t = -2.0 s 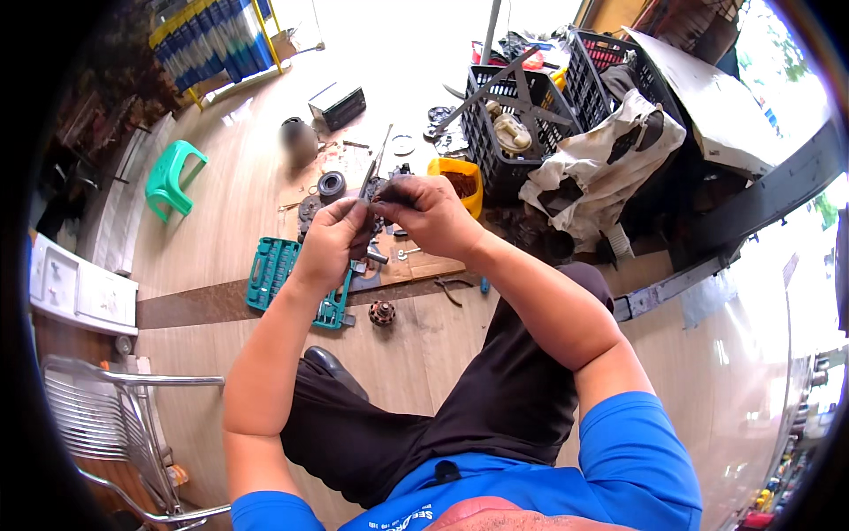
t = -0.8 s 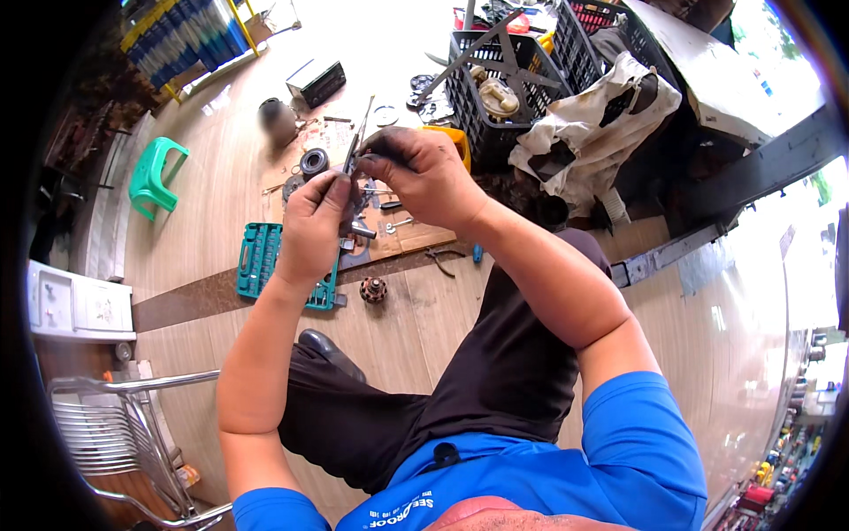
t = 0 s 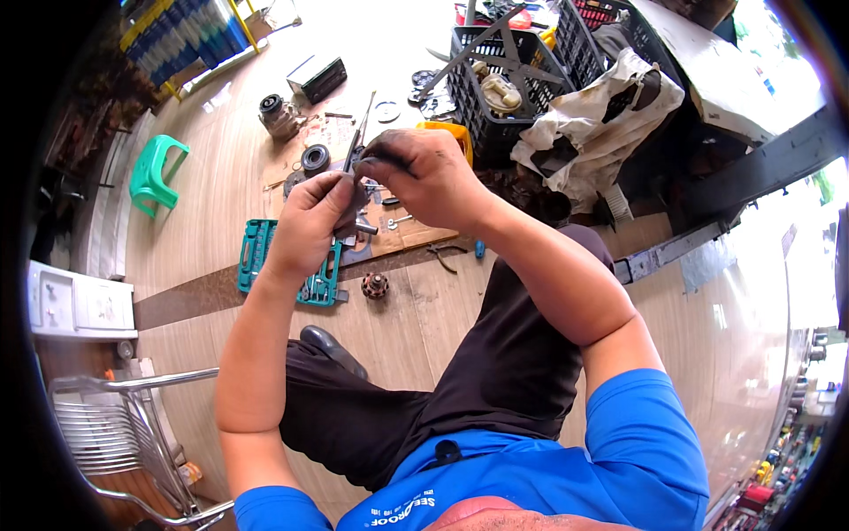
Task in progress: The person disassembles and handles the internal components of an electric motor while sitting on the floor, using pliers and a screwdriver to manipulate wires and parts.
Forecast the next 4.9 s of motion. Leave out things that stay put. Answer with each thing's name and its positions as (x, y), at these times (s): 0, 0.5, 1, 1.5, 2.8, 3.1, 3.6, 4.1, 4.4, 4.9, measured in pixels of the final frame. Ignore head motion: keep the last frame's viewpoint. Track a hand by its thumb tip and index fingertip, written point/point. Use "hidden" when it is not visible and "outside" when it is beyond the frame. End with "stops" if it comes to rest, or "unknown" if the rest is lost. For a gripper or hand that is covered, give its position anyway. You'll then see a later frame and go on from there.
small motor part with copper wire: (361, 162) (359, 162) (359, 161) (360, 157) (370, 143) (368, 144) (361, 153) (376, 153) (376, 148) (367, 156)
dark piece of sandpaper: (353, 202) (349, 205) (339, 185) (340, 182) (346, 178) (355, 201) (346, 186) (361, 205) (343, 185) (340, 179)
left hand: (347, 182)/(361, 191) (342, 180)/(359, 188) (348, 177)/(352, 173) (353, 175)/(354, 171) (344, 179)/(345, 170) (350, 170)/(359, 185) (357, 184)/(352, 173) (357, 186)/(371, 195) (361, 185)/(359, 185) (346, 178)/(340, 179)
right hand: (362, 169)/(373, 163) (362, 170)/(368, 161) (361, 171)/(374, 166) (362, 164)/(374, 163) (365, 147)/(371, 153) (370, 155)/(372, 151) (366, 160)/(368, 156) (374, 168)/(370, 162) stops

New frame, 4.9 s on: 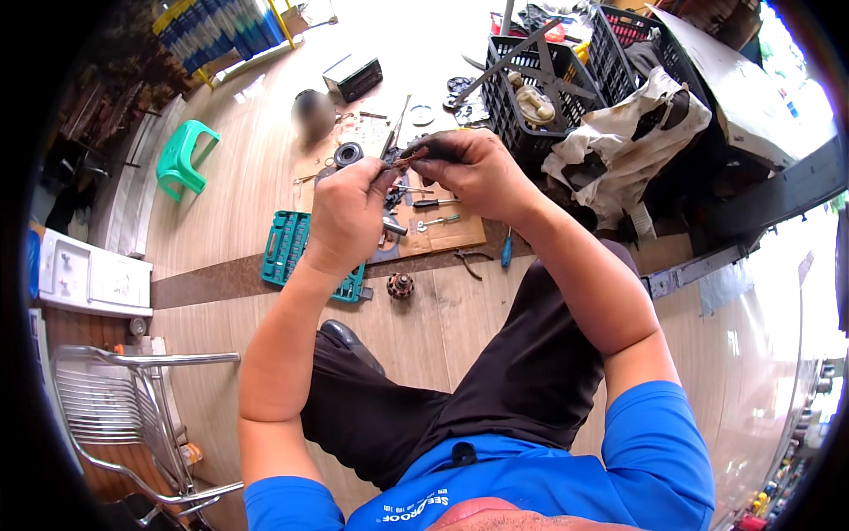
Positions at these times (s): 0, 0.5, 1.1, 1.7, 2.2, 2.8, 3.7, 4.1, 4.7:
dark piece of sandpaper: (385, 175) (394, 202) (390, 181) (380, 176) (390, 192) (366, 174) (367, 178) (388, 195) (382, 185)
left hand: (391, 175)/(384, 175) (386, 173)/(398, 193) (398, 182)/(392, 171) (392, 174)/(394, 167) (382, 168)/(397, 172) (378, 169)/(379, 160) (379, 171)/(389, 170) (392, 179)/(401, 174) (391, 183)/(389, 170)

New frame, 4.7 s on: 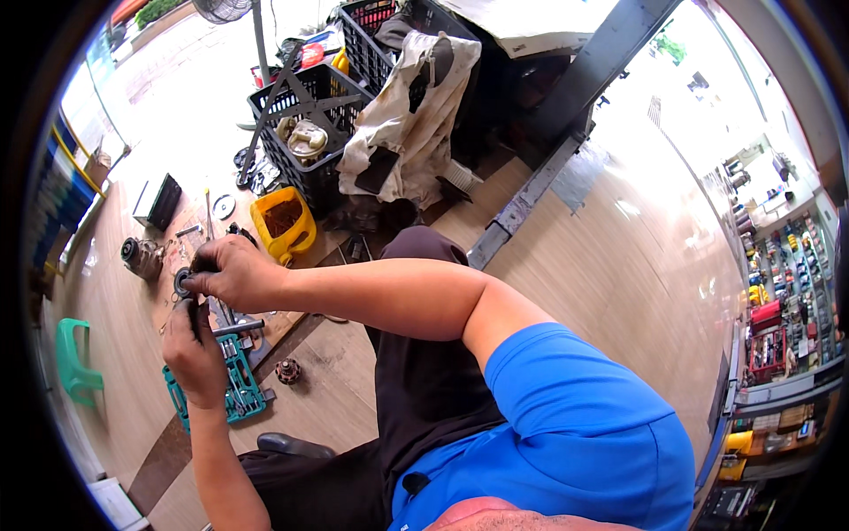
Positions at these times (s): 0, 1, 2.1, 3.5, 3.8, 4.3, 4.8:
dark piece of sandpaper: (194, 316) (191, 313) (201, 308) (198, 320) (204, 337) (185, 315) (201, 328)
left hand: (198, 309)/(191, 299) (193, 298)/(189, 287) (203, 295)/(212, 302) (189, 299)/(197, 293) (190, 317)/(203, 316) (191, 303)/(185, 294) (190, 311)/(202, 307)
right hand: (189, 286)/(198, 282) (190, 288)/(200, 286) (197, 282)/(207, 277) (189, 293)/(187, 289) (194, 308)/(191, 305) (190, 288)/(191, 286) (186, 293)/(191, 292)

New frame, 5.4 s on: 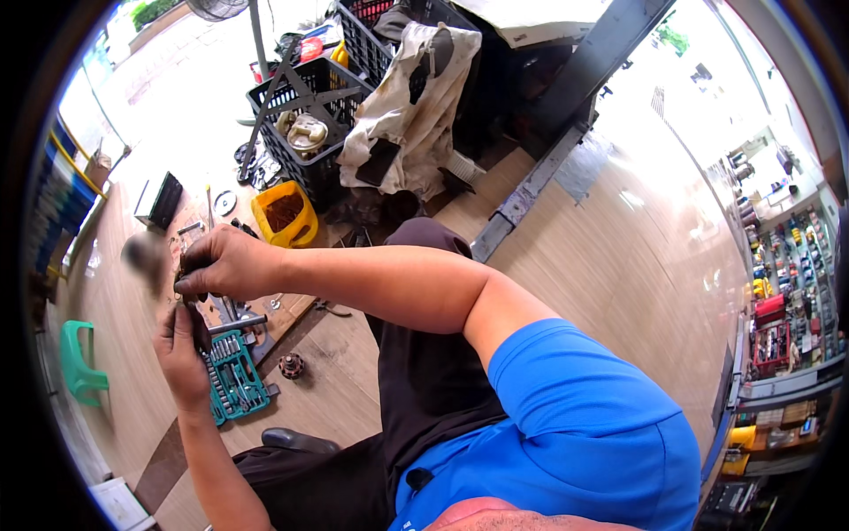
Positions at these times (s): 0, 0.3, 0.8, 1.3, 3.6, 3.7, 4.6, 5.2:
dark piece of sandpaper: (198, 327) (194, 339) (188, 312) (198, 330) (205, 324) (205, 324) (204, 330) (196, 317)
left hand: (178, 304)/(195, 315) (179, 317)/(193, 337) (191, 302)/(186, 295) (178, 314)/(198, 326) (196, 308)/(207, 307) (197, 306)/(205, 305) (185, 310)/(200, 317) (200, 302)/(196, 293)

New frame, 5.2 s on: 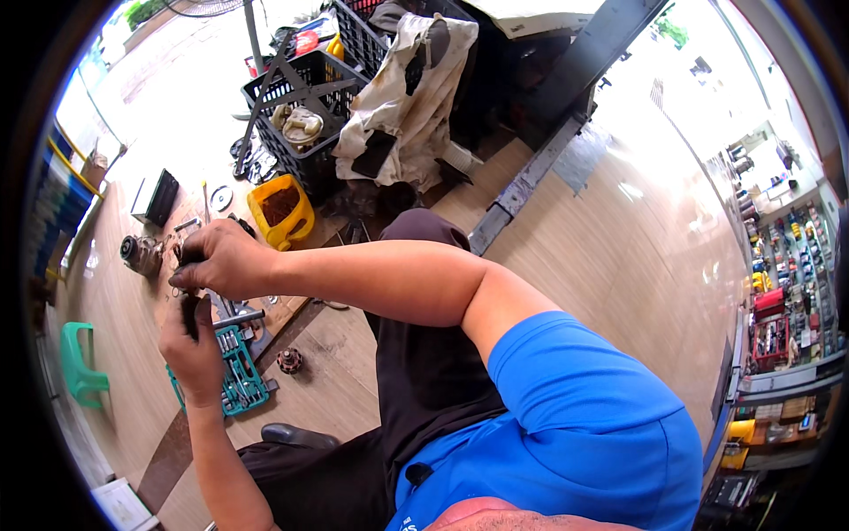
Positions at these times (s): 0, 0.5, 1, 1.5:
small motor part with copper wire: (176, 267) (172, 276) (173, 278) (170, 284)
dark piece of sandpaper: (190, 315) (198, 329) (187, 319) (200, 338)
left hand: (194, 300)/(189, 291) (180, 307)/(194, 311) (190, 304)/(188, 293) (181, 316)/(198, 328)
right hand: (176, 284)/(185, 276) (175, 295)/(183, 289) (176, 295)/(182, 283) (175, 308)/(183, 296)

